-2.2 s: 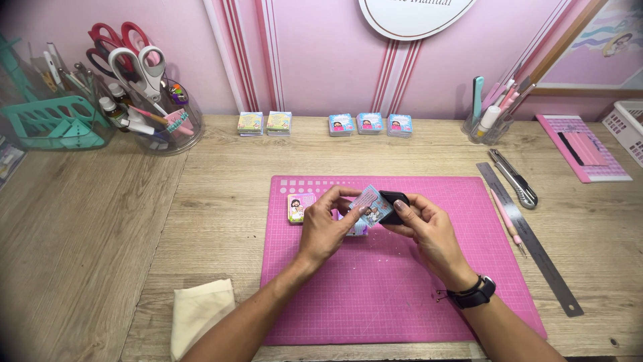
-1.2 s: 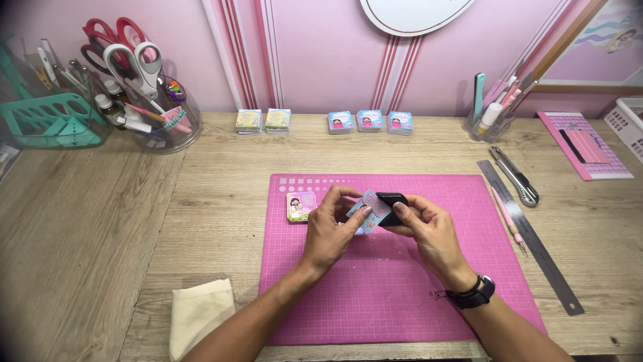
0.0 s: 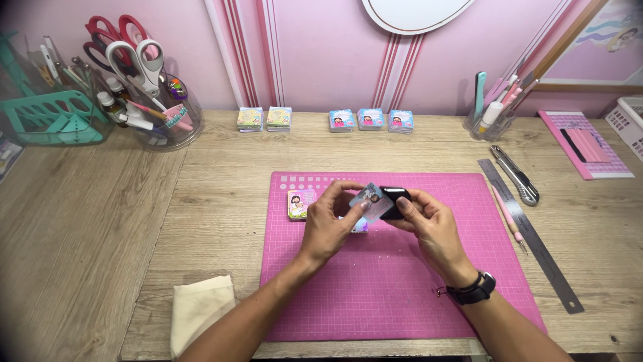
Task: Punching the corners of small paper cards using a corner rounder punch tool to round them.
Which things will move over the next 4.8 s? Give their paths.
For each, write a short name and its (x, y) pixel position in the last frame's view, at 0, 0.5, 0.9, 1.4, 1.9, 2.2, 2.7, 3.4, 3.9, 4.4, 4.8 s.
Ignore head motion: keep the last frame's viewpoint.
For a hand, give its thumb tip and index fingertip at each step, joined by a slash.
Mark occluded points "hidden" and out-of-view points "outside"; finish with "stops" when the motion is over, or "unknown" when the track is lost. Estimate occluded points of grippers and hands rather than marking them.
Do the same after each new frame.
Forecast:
blue and pink illustrated card: (371, 203) (367, 210) (364, 205) (304, 201) (303, 201) stops
blue card with purple corners: (360, 225) (360, 225) (360, 225) (360, 225) (353, 214) (353, 214) (363, 198) (367, 200) (364, 202) (375, 203) (372, 203)
left hand: (366, 205)/(364, 188) (365, 207)/(362, 183) (359, 197)/(361, 188) (312, 204)/(308, 184) (347, 219)/(340, 202) (344, 218)/(340, 202) (357, 206)/(352, 189) (365, 204)/(360, 187) (358, 207)/(366, 177) (369, 210)/(366, 191) (367, 208)/(363, 191)

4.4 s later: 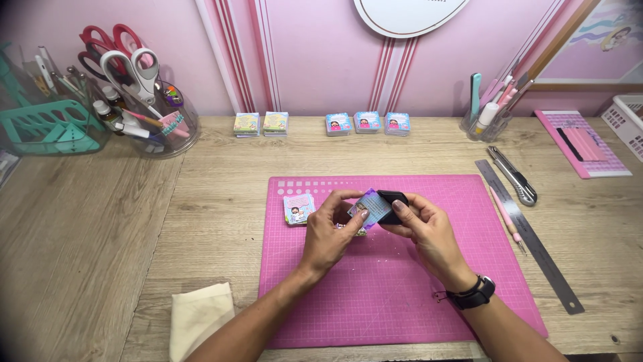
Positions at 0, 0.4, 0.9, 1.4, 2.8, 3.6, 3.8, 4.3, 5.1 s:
blue card with purple corners: (370, 208) (368, 208) (357, 207) (367, 208) (320, 193) (308, 201) (305, 204) (297, 209) (297, 209)
lilac card with yellow flowers: (352, 228) (352, 228) (352, 228) (352, 228) (352, 228) (345, 219) (344, 217) (364, 209) (364, 217)
left hand: (366, 214)/(362, 196) (363, 212)/(360, 195) (356, 213)/(361, 180) (362, 213)/(354, 188) (316, 180)/(332, 169) (342, 226)/(337, 207) (340, 222)/(336, 205) (361, 211)/(351, 191) (363, 217)/(357, 190)
right hand: (394, 201)/(386, 195) (393, 201)/(385, 195) (401, 198)/(392, 191) (394, 202)/(385, 196) (410, 194)/(401, 189) (397, 200)/(390, 195) (398, 200)/(391, 195) (387, 206)/(380, 200) (392, 206)/(385, 198)

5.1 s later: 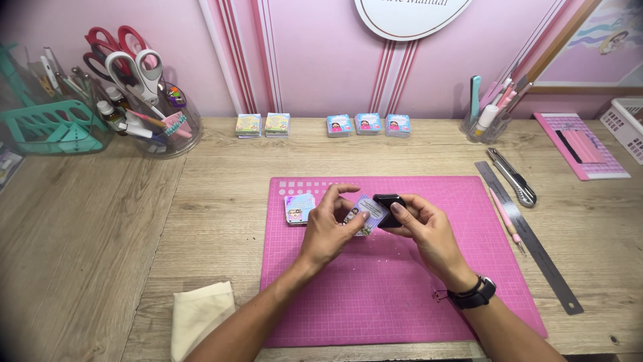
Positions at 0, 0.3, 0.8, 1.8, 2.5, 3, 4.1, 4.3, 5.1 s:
lilac card with yellow flowers: (366, 215) (366, 214) (363, 214) (365, 214) (302, 205) hidden (299, 208) stops
purple card with white text panel: hidden hidden hidden hidden (350, 221) (350, 219) (369, 205) (359, 209) (358, 215)
left hand: (364, 217)/(358, 190) (368, 215)/(358, 198) (366, 215)/(360, 186) (369, 216)/(355, 194) (307, 205)/(303, 179) (344, 229)/(340, 208) (361, 213)/(359, 192) (354, 210)/(365, 189) (360, 211)/(369, 196)

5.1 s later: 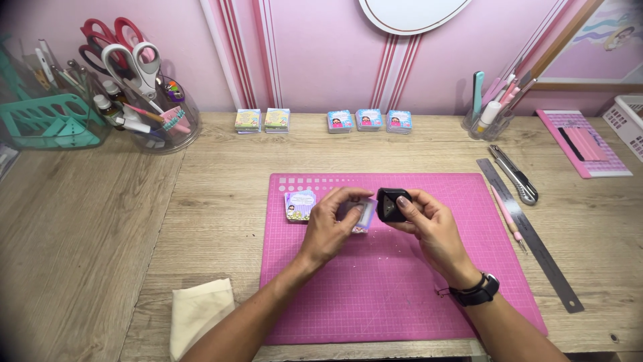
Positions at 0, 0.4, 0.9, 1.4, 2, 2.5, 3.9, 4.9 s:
purple card with white text panel: (360, 212) (365, 210) (358, 210) (364, 210) (327, 195) hidden (299, 206) (299, 206)
pink and yellow illustrated card: (356, 222) (356, 222) (356, 222) (356, 222) (356, 222) (356, 222) (365, 212) (367, 210)
left hand: (361, 208)/(371, 193) (368, 211)/(360, 188) (367, 214)/(367, 187) (372, 214)/(359, 190) (323, 182)/(336, 180) (331, 201)/(332, 188) (362, 210)/(370, 182) (369, 211)/(362, 190)

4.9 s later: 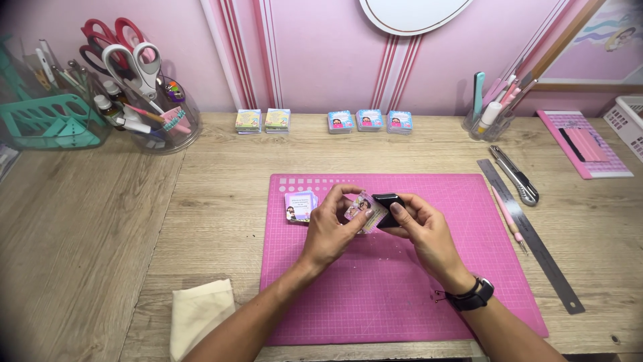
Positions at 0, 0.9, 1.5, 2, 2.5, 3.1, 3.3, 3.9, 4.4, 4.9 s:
black corner rounder punch: (387, 210) (388, 209) (398, 200) (396, 202) (395, 202) (393, 203) (392, 203) (394, 203) (386, 208) (389, 207)
pink and yellow illustrated card: (367, 211) (368, 213) (307, 205) (304, 207) stops
cream and lilac illustrated card: hidden hidden (352, 218) (352, 218) (352, 218) (353, 218) (351, 217) (352, 216) (360, 203) (370, 206)
left hand: (369, 212)/(362, 192) (374, 217)/(361, 197) (310, 202)/(313, 176) (345, 223)/(343, 206) (353, 226)/(351, 206) (355, 239)/(351, 198) (355, 233)/(352, 204) (350, 221)/(348, 203) (360, 205)/(347, 188) (372, 214)/(365, 189)
right hand: (393, 204)/(384, 196) (394, 203)/(385, 195) (406, 195)/(398, 189) (404, 197)/(396, 191) (403, 198)/(395, 191) (402, 199)/(394, 192) (400, 198)/(393, 192) (401, 199)/(394, 193) (388, 205)/(382, 198) (396, 200)/(385, 195)

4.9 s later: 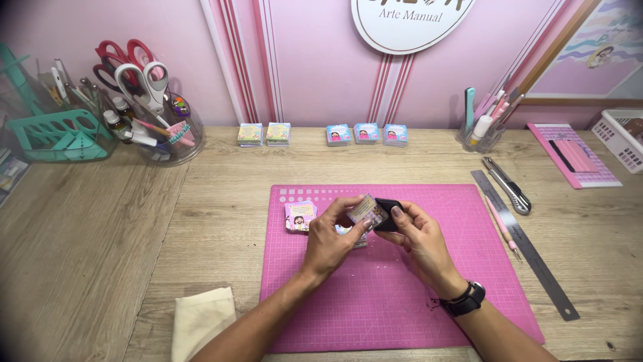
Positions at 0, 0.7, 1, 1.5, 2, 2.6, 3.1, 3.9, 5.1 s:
black corner rounder punch: (387, 214) (391, 212) (389, 214) (392, 210) (386, 216) (391, 213) (384, 217) (400, 205) (399, 205)
cream and lilac illustrated card: (368, 213) (368, 216) (368, 215) (372, 212) (367, 217) (357, 221) (364, 221) (304, 215) (302, 212)
left hand: (370, 221)/(363, 197) (360, 219)/(360, 182) (364, 217)/(359, 199) (360, 214)/(364, 199) (362, 214)/(354, 192) (358, 212)/(365, 202) (366, 219)/(356, 200) (312, 210)/(304, 181) (310, 84)/(294, 60)
right hand: (393, 208)/(382, 203) (399, 206)/(389, 196) (395, 210)/(386, 200) (399, 203)/(388, 198) (394, 210)/(385, 202) (401, 206)/(392, 201) (391, 212)/(385, 205) (408, 198)/(400, 192) (408, 200)/(401, 191)

